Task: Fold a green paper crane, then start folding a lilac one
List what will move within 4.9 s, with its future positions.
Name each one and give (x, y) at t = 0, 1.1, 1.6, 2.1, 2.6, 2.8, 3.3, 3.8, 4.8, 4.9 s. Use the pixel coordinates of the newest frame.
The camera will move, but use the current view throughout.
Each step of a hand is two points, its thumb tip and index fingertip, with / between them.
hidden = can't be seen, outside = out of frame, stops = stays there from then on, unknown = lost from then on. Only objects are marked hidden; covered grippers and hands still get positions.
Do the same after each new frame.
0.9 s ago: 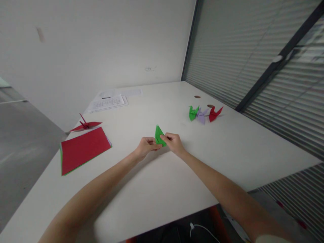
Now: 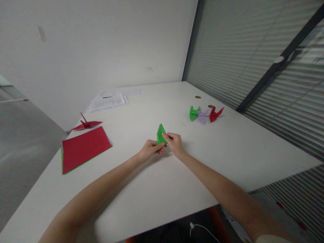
left hand: (166, 144)/(164, 151) (162, 140)/(160, 148) (163, 142)/(161, 146) (163, 142)/(162, 139) (162, 141)/(160, 138) (161, 140)/(160, 139) (156, 136)/(157, 139) (161, 142)/(159, 135) (159, 140)/(159, 138) (160, 140)/(160, 140)
right hand: (162, 134)/(167, 143) (159, 137)/(166, 142) (160, 136)/(165, 142) (161, 136)/(163, 139) (161, 135)/(163, 139) (161, 135)/(163, 139) (160, 138)/(163, 129) (159, 141)/(160, 141) (160, 136)/(161, 136) (159, 138)/(161, 136)

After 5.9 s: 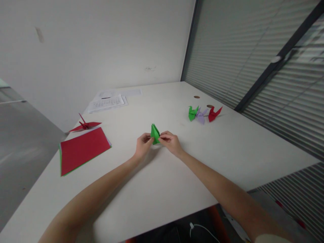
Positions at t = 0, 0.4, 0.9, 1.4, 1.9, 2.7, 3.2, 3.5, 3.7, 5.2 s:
partly folded green paper crane: (155, 134) (155, 136) (159, 142) (161, 144) (161, 145) (155, 136) stops
left hand: (156, 137)/(154, 137) (154, 136)/(151, 134) (158, 139)/(155, 133) (158, 139)/(159, 140) (162, 142)/(161, 137) (159, 139)/(157, 140) (160, 141)/(158, 139) (160, 143)/(159, 140) (161, 143)/(159, 135) (158, 140)/(155, 133)
right hand: (158, 139)/(158, 140) (157, 140)/(157, 137) (159, 137)/(160, 133) (158, 138)/(159, 136) (159, 136)/(161, 136) (157, 141)/(160, 140) (158, 139)/(160, 136) (159, 138)/(161, 132) (160, 138)/(162, 134) (159, 140)/(158, 139)

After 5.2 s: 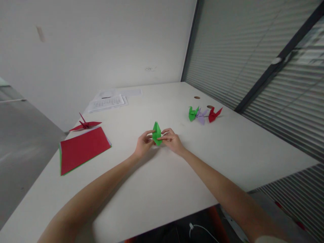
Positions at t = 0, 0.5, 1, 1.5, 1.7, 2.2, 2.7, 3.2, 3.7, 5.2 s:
left hand: (158, 140)/(155, 132) (157, 138)/(154, 137) (157, 138)/(155, 140) (159, 141)/(158, 136) (159, 141)/(158, 136) (159, 139)/(157, 136) (158, 140)/(156, 136) (159, 140)/(153, 129) (159, 140)/(158, 136) (159, 141)/(156, 135)
right hand: (160, 140)/(158, 139) (160, 139)/(159, 136) (161, 140)/(160, 139) (161, 138)/(159, 139) (160, 138)/(163, 134) (159, 138)/(162, 133) (158, 139)/(159, 135) (158, 140)/(160, 140) (157, 140)/(161, 142) (160, 138)/(161, 135)

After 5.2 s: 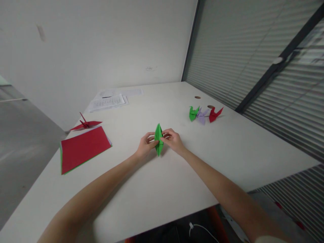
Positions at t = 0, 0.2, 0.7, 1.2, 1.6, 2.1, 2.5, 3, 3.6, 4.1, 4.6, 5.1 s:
left hand: (160, 141)/(156, 135) (161, 144)/(160, 137) (159, 140)/(159, 138) (156, 136)/(157, 136) (160, 140)/(158, 131) (158, 137)/(158, 138) (160, 141)/(159, 138) (160, 141)/(159, 141) (160, 139)/(158, 141) (160, 139)/(158, 142) (165, 145)/(165, 148) (161, 139)/(160, 145)
right hand: (160, 138)/(162, 135) (162, 136)/(163, 134) (160, 139)/(161, 137) (161, 139)/(159, 137) (160, 138)/(162, 134) (159, 138)/(159, 135) (160, 137)/(160, 139) (159, 137)/(160, 139) (159, 138)/(162, 141) (160, 138)/(166, 142) (161, 135)/(164, 140) (159, 138)/(161, 143)

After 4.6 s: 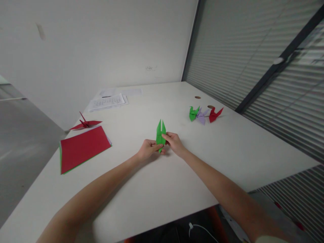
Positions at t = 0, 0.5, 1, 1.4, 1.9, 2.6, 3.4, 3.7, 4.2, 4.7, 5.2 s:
left hand: (165, 145)/(165, 147) (161, 139)/(160, 145) (159, 137)/(157, 145) (162, 142)/(164, 145) (160, 139)/(162, 145) (159, 139)/(161, 146) (162, 142)/(162, 146) (162, 143)/(162, 147) (159, 139)/(157, 144) (159, 138)/(155, 144) (159, 139)/(158, 142)
right hand: (162, 135)/(164, 140) (160, 138)/(161, 143) (159, 139)/(163, 147) (161, 138)/(165, 147) (159, 140)/(161, 147) (159, 140)/(164, 149) (161, 138)/(163, 145) (161, 138)/(163, 145) (160, 139)/(163, 146) (160, 138)/(165, 143) (160, 138)/(165, 142)

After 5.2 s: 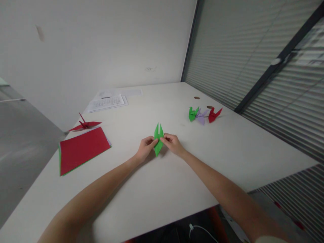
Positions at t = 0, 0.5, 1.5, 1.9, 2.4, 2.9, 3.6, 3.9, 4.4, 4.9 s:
partly folded green paper crane: (158, 140) (158, 140) (159, 140) (159, 140) (155, 140) (160, 144) (157, 150) (156, 150) (155, 147) (151, 153)
left hand: (159, 140)/(158, 143) (158, 140)/(155, 144) (160, 145)/(159, 140) (160, 144)/(159, 140) (155, 137)/(155, 140) (153, 136)/(158, 141) (161, 145)/(161, 142) (160, 144)/(161, 144) (161, 140)/(159, 142) (161, 148)/(158, 149)
right hand: (160, 138)/(164, 143) (159, 140)/(163, 144) (161, 137)/(163, 142) (160, 137)/(164, 142) (162, 135)/(162, 141) (162, 135)/(161, 137) (162, 137)/(160, 132) (162, 139)/(160, 133) (162, 137)/(163, 133) (163, 144)/(164, 143)

